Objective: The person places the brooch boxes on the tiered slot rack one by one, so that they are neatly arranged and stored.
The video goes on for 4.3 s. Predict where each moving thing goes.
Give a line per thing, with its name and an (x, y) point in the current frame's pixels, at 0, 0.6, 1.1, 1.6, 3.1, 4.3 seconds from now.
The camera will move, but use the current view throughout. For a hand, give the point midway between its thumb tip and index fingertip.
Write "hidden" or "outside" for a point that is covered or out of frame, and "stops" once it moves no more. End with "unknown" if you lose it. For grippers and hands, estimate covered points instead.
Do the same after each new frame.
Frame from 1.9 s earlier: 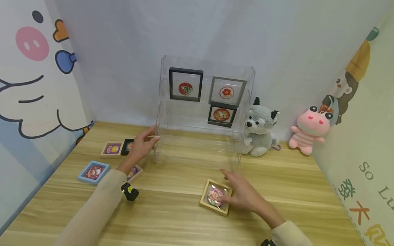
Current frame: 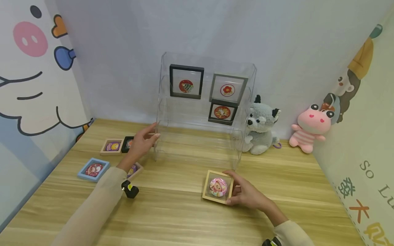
yellow-framed brooch box: (218, 187) (216, 181) (208, 147) (195, 111) (183, 107) (183, 107)
right hand: (220, 183) (217, 177) (211, 146) (199, 111) (189, 104) (211, 99)

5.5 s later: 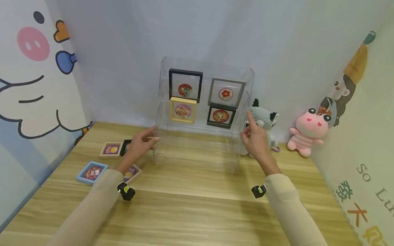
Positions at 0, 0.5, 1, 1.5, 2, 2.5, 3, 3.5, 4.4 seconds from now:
left hand: (157, 131) (141, 129) (139, 142) (140, 145) (143, 146) (141, 147) (138, 145) (133, 142) (133, 139)

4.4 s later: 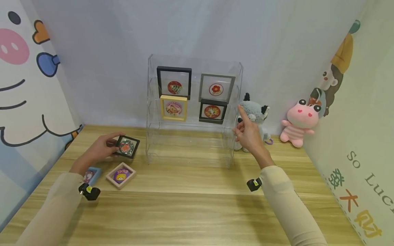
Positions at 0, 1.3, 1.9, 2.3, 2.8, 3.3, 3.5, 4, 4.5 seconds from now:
small black-framed brooch box: (126, 147) (146, 136) (182, 131) (194, 130) (198, 132) (201, 133) (202, 134) (207, 136) (207, 136)
left hand: (125, 141) (141, 132) (176, 129) (189, 127) (193, 128) (195, 129) stops

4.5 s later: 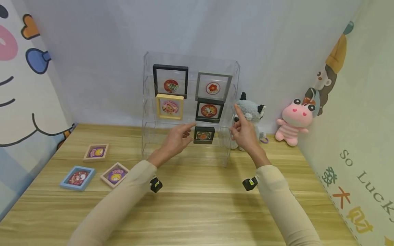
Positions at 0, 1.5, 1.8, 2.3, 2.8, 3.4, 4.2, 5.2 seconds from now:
pale pink box with purple brooch: (115, 175) (115, 175) (119, 174) (121, 173) (121, 173) (120, 171) (121, 178) (149, 153)
left hand: (193, 130) (126, 167) (125, 170) (126, 170) (127, 171) (126, 169) (122, 167) (146, 148)

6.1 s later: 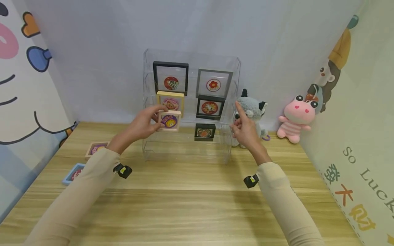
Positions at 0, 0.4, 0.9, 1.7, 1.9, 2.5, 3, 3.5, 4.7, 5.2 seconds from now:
pale pink box with purple brooch: (169, 121) (170, 121) (170, 126) (168, 129) stops
pale pink box with purple brooch: (97, 149) (97, 149) (97, 149) (97, 149) (97, 149) (97, 149) (97, 149) (97, 149) (100, 149) (105, 147)
left hand: (165, 119) (167, 119) (167, 123) (165, 124) (165, 123) (163, 123) (138, 122) (113, 133) (103, 151) (106, 149)

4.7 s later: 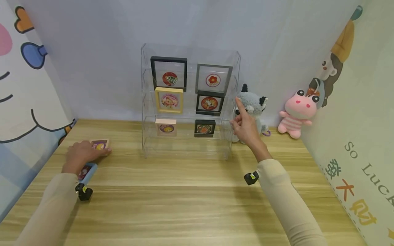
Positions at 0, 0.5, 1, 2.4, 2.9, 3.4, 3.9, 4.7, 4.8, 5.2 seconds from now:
pale pink box with purple brooch: (98, 146) (104, 145) (107, 144) (107, 134) (129, 137) (156, 143) (166, 140) (169, 146) stops
left hand: (103, 148) (105, 146) (108, 144) (108, 132) (128, 136) (153, 141) (164, 140) stops

